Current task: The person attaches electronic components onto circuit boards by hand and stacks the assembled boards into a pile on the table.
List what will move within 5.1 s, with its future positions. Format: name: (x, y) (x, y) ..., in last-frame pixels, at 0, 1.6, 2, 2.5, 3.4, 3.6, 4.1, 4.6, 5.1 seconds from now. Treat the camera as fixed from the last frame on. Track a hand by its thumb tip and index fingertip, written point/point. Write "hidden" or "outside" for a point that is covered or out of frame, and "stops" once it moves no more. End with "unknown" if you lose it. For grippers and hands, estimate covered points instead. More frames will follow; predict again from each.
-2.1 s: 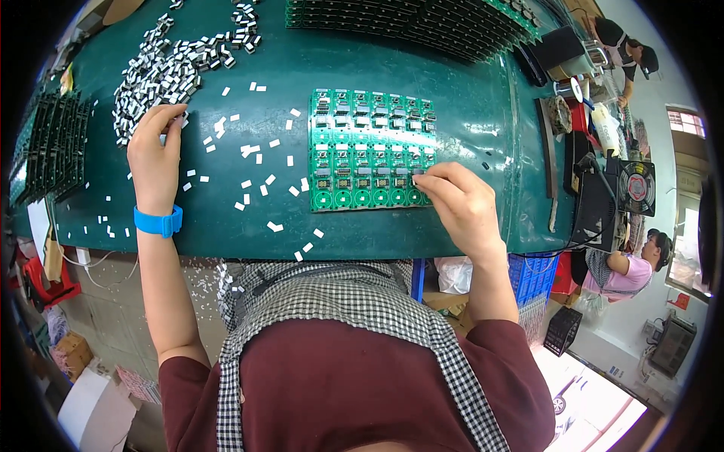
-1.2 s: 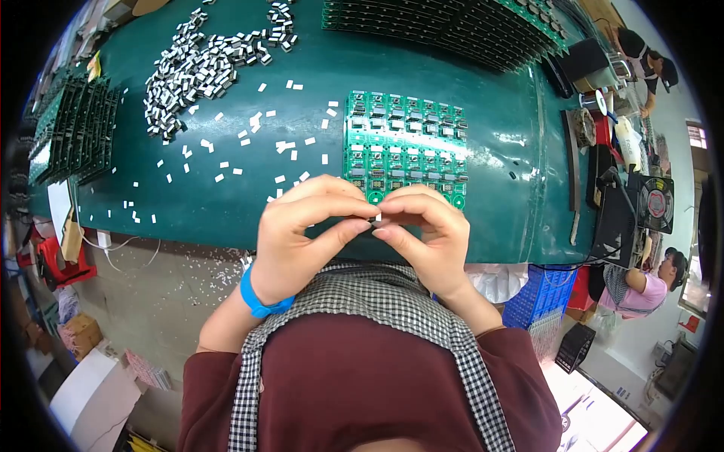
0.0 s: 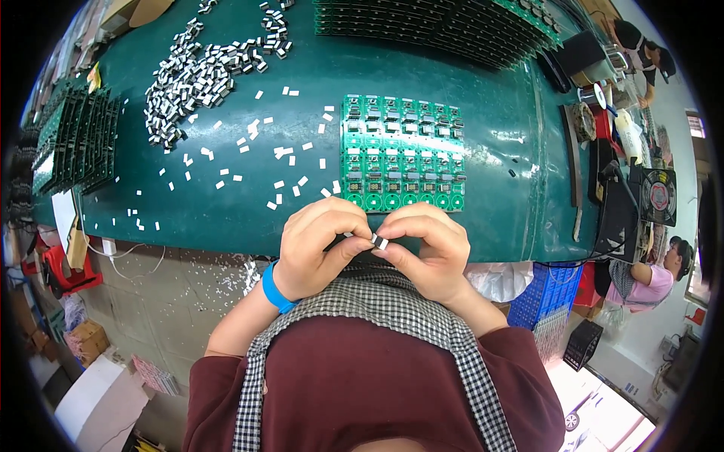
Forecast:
green circuit board panel: (403, 153) (403, 153) (403, 153) (403, 153) (410, 155) (409, 157) (424, 149) (577, 91) outside
small black and white component: (379, 242) (473, 188) (457, 188) (456, 189) hidden hidden hidden hidden hidden
left hand: (374, 242)/(363, 232) (376, 232)/(385, 212) (378, 216)/(399, 156) (381, 215)/(399, 153) (348, 211)/(331, 139) (347, 213)/(336, 147) (351, 211)/(348, 136) (280, 149)/(255, 87) (218, 127)/(205, 102)
right hand: (374, 247)/(383, 229) (479, 194)/(481, 182) (466, 194)/(467, 185) (464, 195)/(465, 186) (469, 173)/(467, 159) (462, 171)/(459, 158) (478, 159)/(466, 158) (595, 114)/(587, 103) (541, 5)/(533, 4)

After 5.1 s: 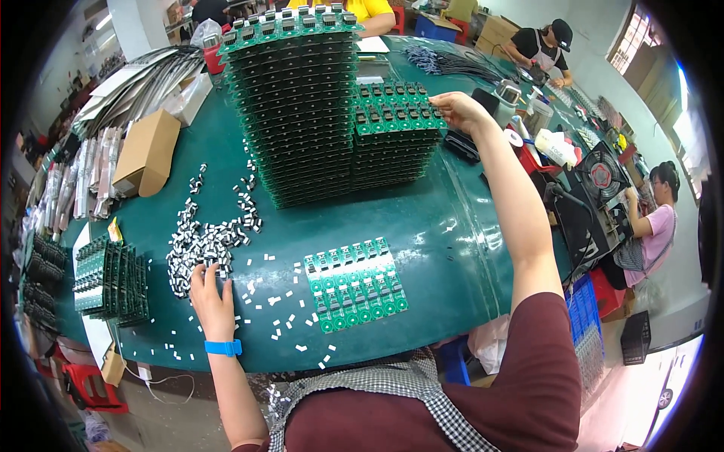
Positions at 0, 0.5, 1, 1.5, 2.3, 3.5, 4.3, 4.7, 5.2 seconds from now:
short stack of green circuit boards: (111, 282) (111, 282) (111, 282) (111, 282) (111, 282) (111, 282) (117, 277) (151, 283) (380, 228)
small black and white component: hidden hidden (245, 273) (301, 286) hidden hidden hidden hidden hidden
left hand: (226, 283)/(213, 264) (223, 282)/(215, 267) (244, 280)/(238, 272) (295, 299)/(290, 284) (324, 333)/(308, 294) (71, 298)/(91, 288) (82, 274)/(97, 270) (103, 292)/(127, 277) (295, 229)/(329, 220)
right hand: (428, 98)/(423, 100) (430, 89)/(435, 92) (388, 247)/(377, 223) (324, 287)/(314, 268) (348, 306)/(329, 289) (141, 243)/(169, 257) (135, 233)/(147, 254) (175, 245)/(179, 262) (416, 194)/(388, 205)

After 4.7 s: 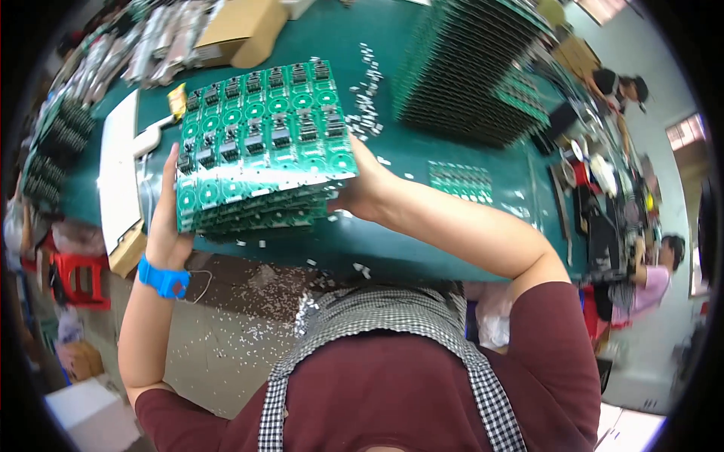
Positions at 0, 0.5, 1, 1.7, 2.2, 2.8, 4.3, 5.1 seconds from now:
short stack of green circuit boards: (265, 147) (504, 174) (486, 185) (462, 196) (485, 186) (483, 177) stops
small black and white component: hidden hidden hidden hidden hidden (345, 179) (505, 201) (485, 196)
left hand: (175, 148)/(209, 140) (453, 146)/(462, 152) (421, 155)/(410, 157) (391, 175)/(386, 165) (452, 182)/(419, 133) (352, 182)/(346, 179) (493, 211)/(493, 195) (469, 202)/(479, 180)
right hand: (320, 115)/(294, 138) (527, 161)/(500, 160) (512, 184)/(494, 179) (535, 185)/(511, 173) (546, 199)/(531, 168) (556, 190)/(547, 181) (504, 207)/(511, 190) (488, 201)/(491, 181)

